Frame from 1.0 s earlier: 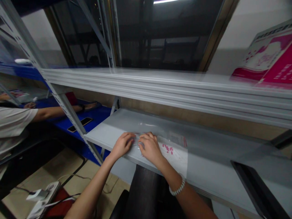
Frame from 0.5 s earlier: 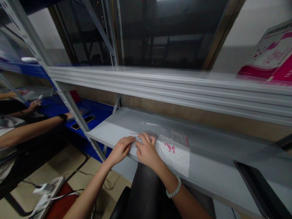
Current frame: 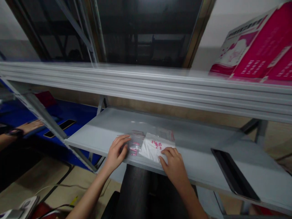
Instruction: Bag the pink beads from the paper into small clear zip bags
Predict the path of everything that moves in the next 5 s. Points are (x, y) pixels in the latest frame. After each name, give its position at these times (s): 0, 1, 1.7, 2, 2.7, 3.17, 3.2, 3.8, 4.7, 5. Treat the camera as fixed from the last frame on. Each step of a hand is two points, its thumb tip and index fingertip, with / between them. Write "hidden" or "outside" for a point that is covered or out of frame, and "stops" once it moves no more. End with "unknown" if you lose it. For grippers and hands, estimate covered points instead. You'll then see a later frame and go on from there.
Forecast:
small clear zip bag: hidden (163, 133) (158, 156) (161, 165) (162, 171) (160, 169) (161, 169) (155, 162) (154, 160) (154, 160)
white paper sheet: (156, 149) (168, 146) stops
left hand: (126, 145)/(131, 140) (160, 126)/(158, 126) (148, 151)/(145, 148) (163, 164)/(159, 173) (156, 168)/(154, 179) (166, 178)/(164, 158) (166, 178)/(164, 158) (159, 166)/(155, 153) (157, 163)/(155, 152) (158, 162)/(155, 151)
right hand: (162, 155)/(161, 154) (169, 137)/(165, 131) (166, 159)/(168, 164) (158, 170)/(161, 174) (169, 173)/(172, 179) (170, 173)/(171, 177) (170, 173)/(171, 177) (164, 148)/(162, 150) (159, 147)/(157, 149) (159, 149)/(158, 149)

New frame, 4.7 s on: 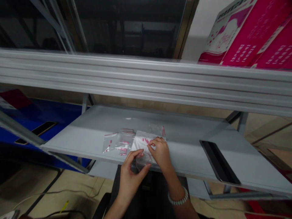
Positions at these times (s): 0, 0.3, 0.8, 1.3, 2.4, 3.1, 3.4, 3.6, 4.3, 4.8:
small clear zip bag: (143, 160) (142, 160) (143, 160) (144, 159) (142, 163) (150, 166) (149, 164) (147, 163) (144, 165) (108, 166)
left hand: (147, 162)/(144, 151) (147, 161)/(144, 150) (147, 162)/(144, 151) (148, 161)/(145, 150) (148, 163)/(146, 151) (143, 159)/(143, 163) (140, 159)/(141, 164) (137, 158)/(138, 162) (138, 157)/(140, 162) (110, 159)/(110, 160)
right hand: (149, 145)/(148, 147) (148, 147)/(147, 148) (154, 143)/(152, 144) (150, 150)/(147, 150) (148, 162)/(145, 157) (156, 161)/(158, 158) (158, 154)/(160, 157) (157, 155)/(163, 161) (153, 160)/(153, 167) (118, 154)/(114, 160)

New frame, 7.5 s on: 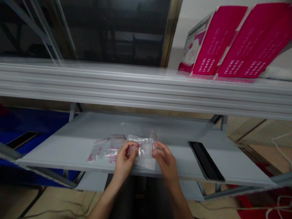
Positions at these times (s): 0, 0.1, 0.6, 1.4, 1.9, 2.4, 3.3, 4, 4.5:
small clear zip bag: (146, 149) (144, 156) (141, 170) (140, 188) (135, 186) (133, 178) (130, 177) (133, 174) (133, 172)
white paper sheet: (143, 155) (143, 155) (143, 155) (143, 155) (143, 155) (143, 155) (138, 151) (134, 150) (134, 150)
left hand: (137, 148)/(138, 146) (136, 156)/(137, 154) (127, 164)/(130, 162) (139, 182)/(136, 195) (132, 179)/(123, 195) (139, 186)/(138, 166) (135, 181)/(132, 167) (138, 176)/(134, 163) (138, 174)/(134, 163)
right hand: (154, 151)/(153, 146) (148, 157)/(148, 161) (145, 170)/(148, 177) (139, 186)/(144, 195) (141, 187)/(145, 194) (143, 178)/(145, 184) (149, 155)/(146, 156) (145, 148)/(143, 149) (145, 146)/(143, 148)

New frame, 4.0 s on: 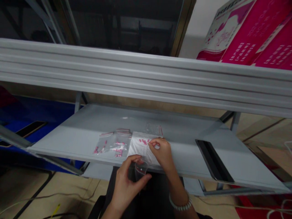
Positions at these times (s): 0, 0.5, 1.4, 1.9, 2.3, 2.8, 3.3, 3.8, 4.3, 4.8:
small clear zip bag: (141, 169) (140, 168) (140, 167) (139, 166) (139, 166) (138, 166) (137, 166) (137, 164) (139, 163) (146, 174)
left hand: (145, 172)/(141, 159) (145, 170)/(141, 159) (144, 169)/(141, 158) (144, 167)/(140, 157) (144, 172)/(138, 158) (143, 168)/(140, 156) (142, 167)/(138, 157) (143, 166)/(140, 156) (143, 166)/(134, 150) (139, 165)/(138, 173)
right hand: (151, 144)/(150, 145) (152, 142)/(149, 144) (150, 140)/(147, 141) (150, 143)/(147, 143) (150, 142)/(147, 145) (142, 162)/(139, 165) (147, 144)/(146, 146) (145, 154)/(142, 156) (145, 165)/(144, 165) (154, 167)/(159, 166)

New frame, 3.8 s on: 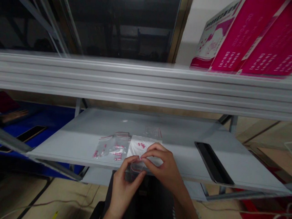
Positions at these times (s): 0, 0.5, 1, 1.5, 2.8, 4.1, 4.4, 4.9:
small clear zip bag: (137, 168) (138, 167) (145, 177) (142, 176) (97, 160) (102, 147) stops
small clear zip bag: hidden hidden hidden hidden hidden (154, 133) (155, 135) (152, 151)
left hand: (142, 169)/(139, 160) (142, 170)/(134, 153) (139, 168)/(137, 177) (140, 179)/(144, 166) (91, 149)/(92, 149) (154, 139)/(154, 136) (154, 137)/(155, 134) (147, 150)/(144, 141)
right hand: (144, 157)/(141, 159) (145, 168)/(143, 168) (153, 170)/(158, 169) (150, 170)/(155, 173) (97, 148)/(93, 151) (159, 141)/(153, 137) (159, 139)/(155, 133) (164, 159)/(165, 147)

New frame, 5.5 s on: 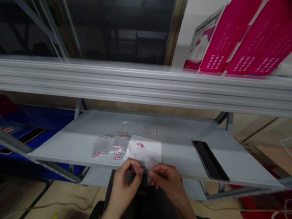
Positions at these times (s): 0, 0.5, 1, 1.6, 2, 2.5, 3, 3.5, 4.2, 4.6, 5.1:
small clear zip bag: (146, 170) (147, 179) (143, 178) (130, 172) (130, 172) (138, 169) (137, 169) (137, 167) stops
left hand: (140, 168)/(140, 170) (144, 181)/(145, 189) (149, 188)/(148, 165) (135, 172)/(135, 161) (135, 173)/(134, 160) (140, 174)/(138, 159) (142, 171)/(139, 158) stops
right hand: (147, 172)/(148, 179) (150, 179)/(149, 187) (150, 175)/(152, 183) (158, 164)/(154, 164) (160, 153)/(156, 152) (146, 145)/(143, 146) (143, 150)/(143, 151) (144, 145)/(143, 147) (142, 155)/(141, 157) (147, 144)/(143, 144) (143, 148)/(142, 149)

